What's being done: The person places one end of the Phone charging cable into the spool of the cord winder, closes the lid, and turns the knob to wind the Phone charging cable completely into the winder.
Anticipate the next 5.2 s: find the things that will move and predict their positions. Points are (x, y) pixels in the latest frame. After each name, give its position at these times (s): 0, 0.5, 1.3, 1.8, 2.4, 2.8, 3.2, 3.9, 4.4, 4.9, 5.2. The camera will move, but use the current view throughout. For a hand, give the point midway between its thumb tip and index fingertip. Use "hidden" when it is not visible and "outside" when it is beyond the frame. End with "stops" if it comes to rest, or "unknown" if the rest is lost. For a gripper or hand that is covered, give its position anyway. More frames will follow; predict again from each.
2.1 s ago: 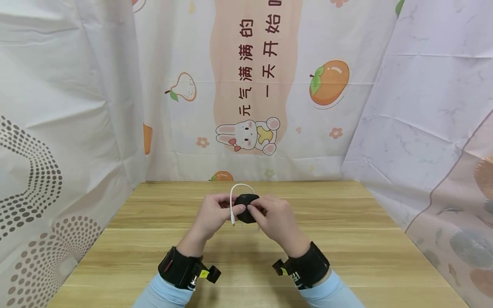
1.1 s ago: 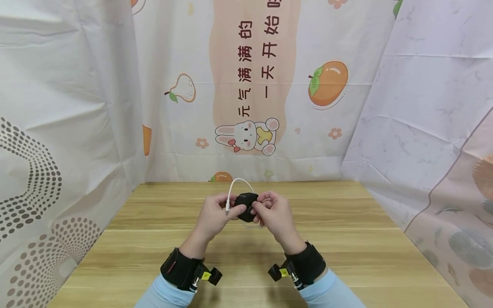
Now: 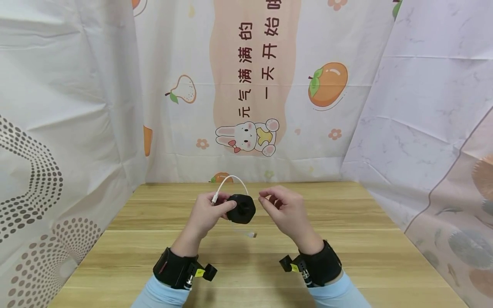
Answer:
black hexagonal cord winder: (241, 209) (241, 211) (242, 222) (244, 222) (246, 212) (247, 212) (247, 212) (246, 210) (241, 207) (240, 210) (242, 212)
white phone charging cable: (236, 177) (236, 179) (242, 188) (244, 187) (243, 183) (246, 186) (247, 189) (246, 188) (240, 186) (239, 189) (241, 192)
left hand: (238, 202) (237, 203) (244, 214) (245, 214) (244, 208) (247, 208) (247, 210) (244, 207) (238, 203) stops
right hand: (264, 198) (260, 204) (248, 224) (250, 225) (254, 218) (258, 218) (258, 217) (253, 216) (261, 205) (263, 200) (259, 205)

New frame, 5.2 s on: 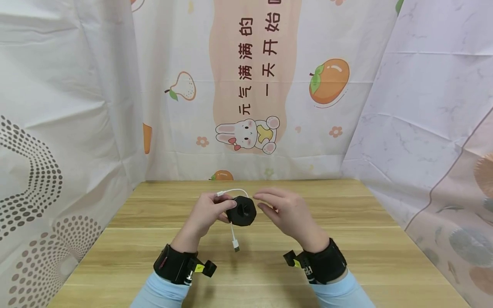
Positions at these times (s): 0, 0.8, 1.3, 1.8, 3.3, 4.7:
right hand: (260, 203) (249, 223) (252, 218) (252, 213) (255, 208) (254, 210)

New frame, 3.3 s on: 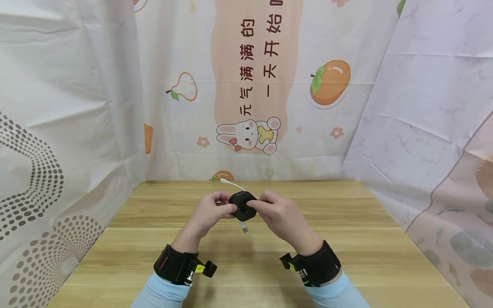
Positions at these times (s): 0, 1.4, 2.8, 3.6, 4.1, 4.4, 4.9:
black hexagonal cord winder: (243, 205) (247, 207) (249, 211) (244, 215) (249, 217) (249, 209) (252, 203)
white phone charging cable: (237, 186) (243, 185) (242, 192) (240, 194) (247, 195) (245, 190) (247, 184)
left hand: (239, 207) (246, 207) (247, 213) (244, 212) (250, 215) (250, 208) (253, 204)
right hand: (256, 209) (255, 210) (255, 216) (257, 213) (255, 222) (256, 213) (260, 207)

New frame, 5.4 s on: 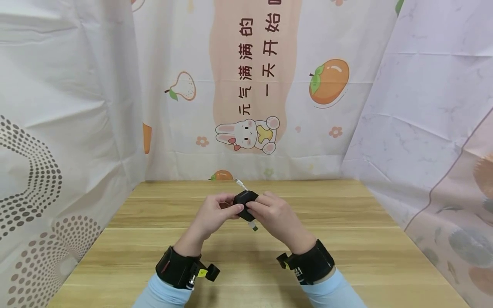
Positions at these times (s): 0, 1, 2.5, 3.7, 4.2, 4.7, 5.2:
left hand: (246, 204) (245, 207) (241, 204) (250, 205) (250, 201) (246, 199) (240, 195)
right hand: (252, 210) (254, 214) (260, 206) (259, 211) (259, 208) (257, 204) (260, 201)

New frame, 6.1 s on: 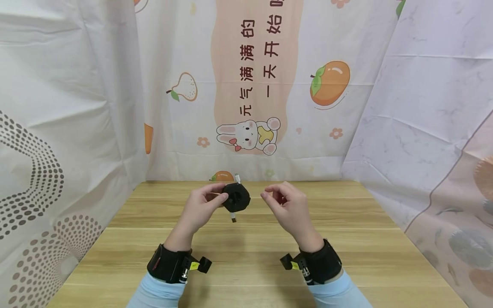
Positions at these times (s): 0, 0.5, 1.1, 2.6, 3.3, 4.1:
black hexagonal cord winder: (236, 198) (235, 204) (238, 216) (238, 233) stops
white phone charging cable: (238, 180) (239, 186) (242, 200) (247, 220) (249, 226) (250, 227)
left hand: (231, 191) (232, 198) (236, 210) (239, 227) (238, 226) (234, 214)
right hand: (268, 195) (269, 195) (270, 210) (271, 224) (269, 226) (269, 213)

